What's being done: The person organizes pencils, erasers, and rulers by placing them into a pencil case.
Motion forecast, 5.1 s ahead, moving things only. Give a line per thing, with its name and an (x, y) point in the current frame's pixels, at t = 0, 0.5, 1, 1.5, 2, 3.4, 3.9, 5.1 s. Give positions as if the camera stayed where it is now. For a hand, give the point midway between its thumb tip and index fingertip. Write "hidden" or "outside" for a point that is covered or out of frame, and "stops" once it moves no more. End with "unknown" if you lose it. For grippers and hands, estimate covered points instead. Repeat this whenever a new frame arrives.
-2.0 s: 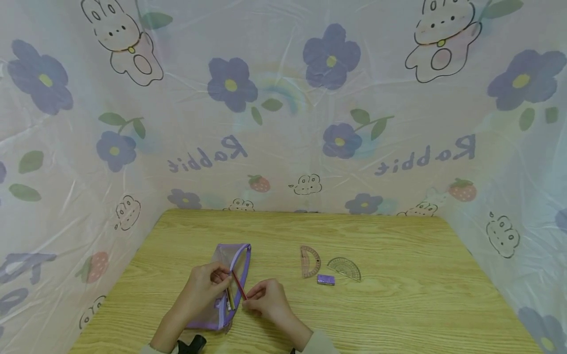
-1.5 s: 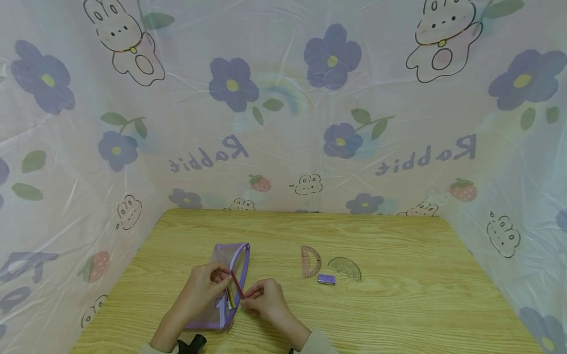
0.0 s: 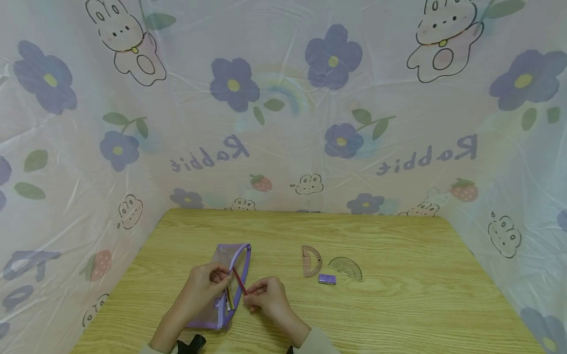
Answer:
red pencil: (239, 281) (237, 282) (234, 284) (232, 286) stops
right hand: (247, 300) (243, 300) (240, 303) (235, 306) (235, 306) (237, 306) (245, 297) (275, 276)

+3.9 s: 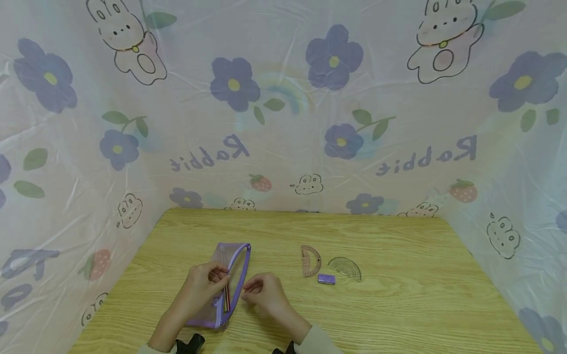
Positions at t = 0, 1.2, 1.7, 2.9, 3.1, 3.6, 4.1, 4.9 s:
right hand: (245, 297) (275, 276) (285, 273) (313, 268) (318, 268) (327, 272) (334, 276) (334, 282)

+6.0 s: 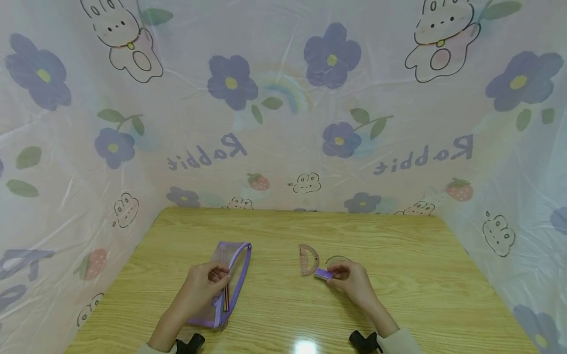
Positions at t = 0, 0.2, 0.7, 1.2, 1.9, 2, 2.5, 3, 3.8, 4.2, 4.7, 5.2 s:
purple eraser: (323, 274) (323, 274) (314, 272) (303, 273) (291, 273) (288, 273) (275, 276) (263, 279) (251, 281) (246, 283) (240, 287) (236, 287)
right hand: (331, 279) (329, 278) (320, 277) (309, 277) (298, 276) (296, 277) (282, 280) (269, 284) (256, 286) (251, 287) (245, 290) (241, 292)

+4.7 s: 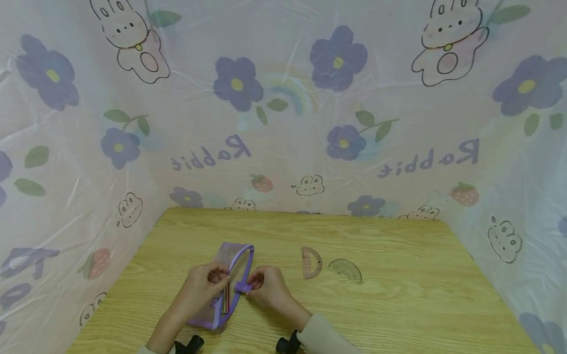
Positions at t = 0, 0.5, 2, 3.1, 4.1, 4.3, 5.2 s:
purple eraser: (243, 288) (239, 288) stops
right hand: (248, 292) (244, 293) (235, 292) (248, 278) (275, 266) (283, 265) (309, 262)

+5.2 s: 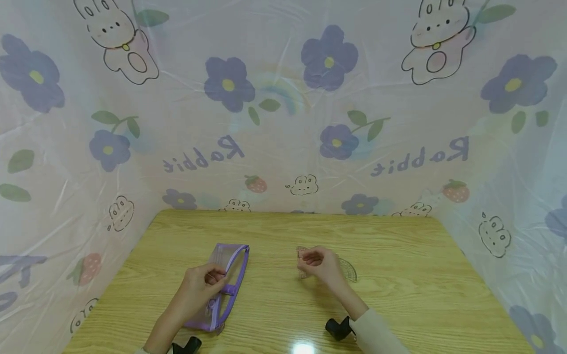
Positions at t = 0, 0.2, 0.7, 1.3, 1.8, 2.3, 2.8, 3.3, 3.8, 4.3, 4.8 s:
right hand: (303, 262) (308, 261) (324, 259) (340, 261) (345, 263) (345, 266) (345, 266) (345, 268) (346, 266) stops

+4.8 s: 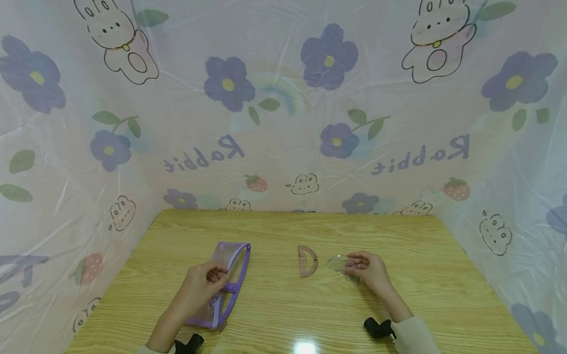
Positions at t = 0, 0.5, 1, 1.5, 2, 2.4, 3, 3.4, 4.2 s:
clear protractor: (344, 265) (343, 268) (339, 269) (330, 270) (318, 268) (312, 268) (301, 267) (295, 268) (278, 269)
right hand: (350, 264) (352, 266) (347, 266) (338, 265) (325, 263) (319, 262) (309, 263) (303, 263) (286, 266)

